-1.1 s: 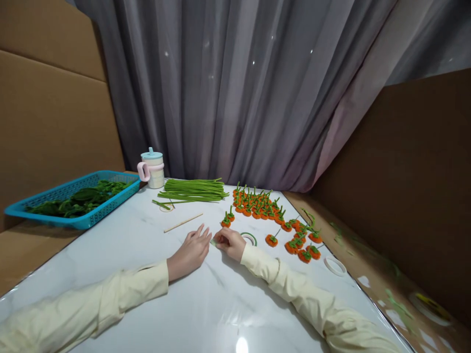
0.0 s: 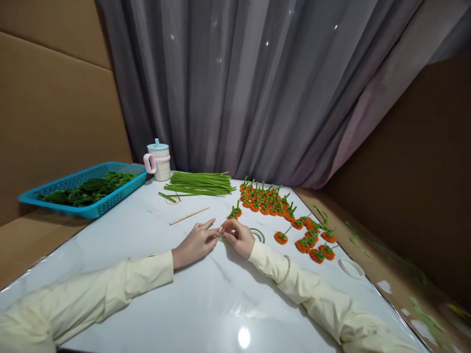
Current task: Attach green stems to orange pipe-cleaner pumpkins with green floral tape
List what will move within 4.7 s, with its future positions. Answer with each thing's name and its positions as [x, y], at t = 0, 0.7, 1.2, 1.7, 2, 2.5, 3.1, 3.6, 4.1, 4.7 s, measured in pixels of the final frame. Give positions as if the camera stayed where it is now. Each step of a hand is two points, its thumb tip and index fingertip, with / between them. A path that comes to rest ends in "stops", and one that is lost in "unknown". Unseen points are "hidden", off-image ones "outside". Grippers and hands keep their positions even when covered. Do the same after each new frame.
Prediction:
strip of green floral tape: [221, 235] [231, 235] stops
left hand: [215, 238]/[222, 238] [229, 235]/[233, 236] [227, 237]/[232, 237] [228, 240]/[229, 243] [225, 239]/[229, 240] [228, 240]/[235, 239] [226, 239]/[232, 239] [226, 239]/[232, 233] [226, 237]/[229, 237] [227, 238]/[233, 238]
right hand: [224, 234]/[222, 228] [233, 236]/[233, 239] [230, 237]/[232, 240] stops

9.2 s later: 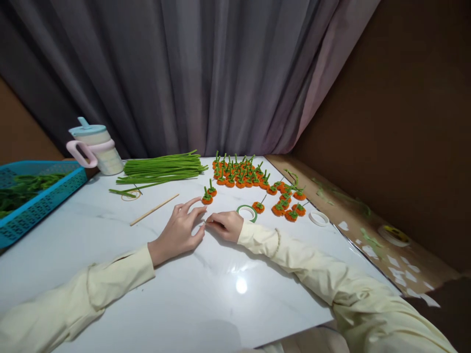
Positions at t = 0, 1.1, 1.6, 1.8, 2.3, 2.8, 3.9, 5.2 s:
strip of green floral tape: [205, 223] [208, 221] hidden hidden hidden [210, 221] [209, 222] [207, 211]
left hand: [201, 223]/[207, 212] [205, 223]/[209, 224] [204, 223]/[207, 225] [205, 223]/[207, 227] [205, 223]/[208, 228] [205, 224]/[208, 228] [205, 223]/[210, 226] [206, 205]/[205, 197]
right hand: [209, 224]/[207, 224] [209, 222]/[208, 217] [210, 223]/[204, 218] [213, 225]/[204, 218] [208, 222]/[208, 220] [214, 216]/[211, 214] [212, 216]/[210, 216] [207, 210]/[208, 213]

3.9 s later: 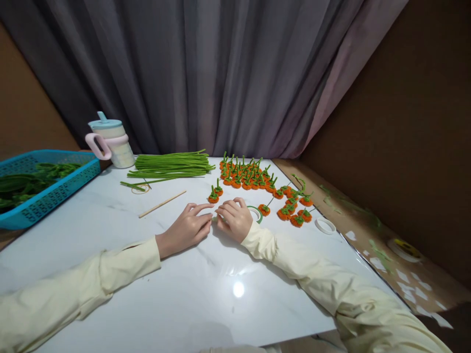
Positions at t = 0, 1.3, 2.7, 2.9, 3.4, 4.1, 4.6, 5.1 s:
orange pipe-cleaner pumpkin with green stem: [213, 197] [208, 198] [205, 221] [207, 222] [206, 225] [206, 217] stops
strip of green floral tape: [214, 220] [212, 209] [209, 222] [209, 219] [209, 222] [211, 220] stops
left hand: [210, 221]/[215, 224] [212, 203]/[211, 195] [206, 229]/[210, 220] [205, 230]/[212, 224] [205, 230]/[211, 225] [213, 222]/[209, 219] [210, 215]/[208, 217] [210, 215]/[207, 217]
right hand: [218, 214]/[215, 214] [213, 208]/[213, 211] [209, 219]/[212, 221] stops

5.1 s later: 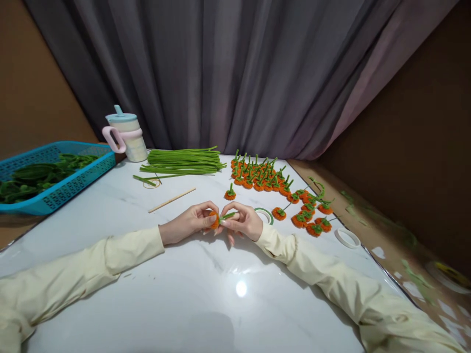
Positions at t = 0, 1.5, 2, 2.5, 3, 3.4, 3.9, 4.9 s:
left hand: [220, 217]/[217, 219] [219, 222]/[216, 223] [217, 220]/[216, 222] [217, 220]/[214, 227] [216, 221]/[214, 224] [217, 220]/[213, 227] [220, 223]/[222, 217] [216, 205]/[217, 220]
right hand: [222, 221]/[224, 216] [229, 225]/[219, 225] [226, 226]/[219, 224] [226, 231]/[218, 225] [228, 229]/[221, 223] [228, 230]/[222, 224] [223, 220]/[222, 223] [230, 231]/[221, 228]

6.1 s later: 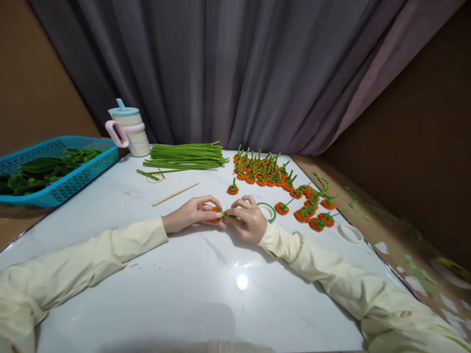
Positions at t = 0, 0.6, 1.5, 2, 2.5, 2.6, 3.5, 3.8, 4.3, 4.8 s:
orange pipe-cleaner pumpkin with green stem: [219, 215] [217, 221] [218, 221] [218, 224] [219, 223] stops
left hand: [223, 214]/[221, 209] [221, 222]/[218, 214] [218, 229]/[223, 219] [216, 229]/[226, 221] [216, 227]/[225, 221] [214, 225]/[225, 221] [213, 223]/[223, 221] [219, 225]/[222, 220] [224, 220]/[220, 221] [224, 216]/[221, 218]
right hand: [228, 216]/[225, 217] [226, 219]/[226, 223] [224, 217]/[225, 222] [225, 220]/[225, 224] [225, 221]/[226, 223] [225, 222]/[225, 221] [224, 222]/[225, 222] [227, 221]/[224, 217] [235, 226]/[223, 226] [231, 221]/[225, 223]

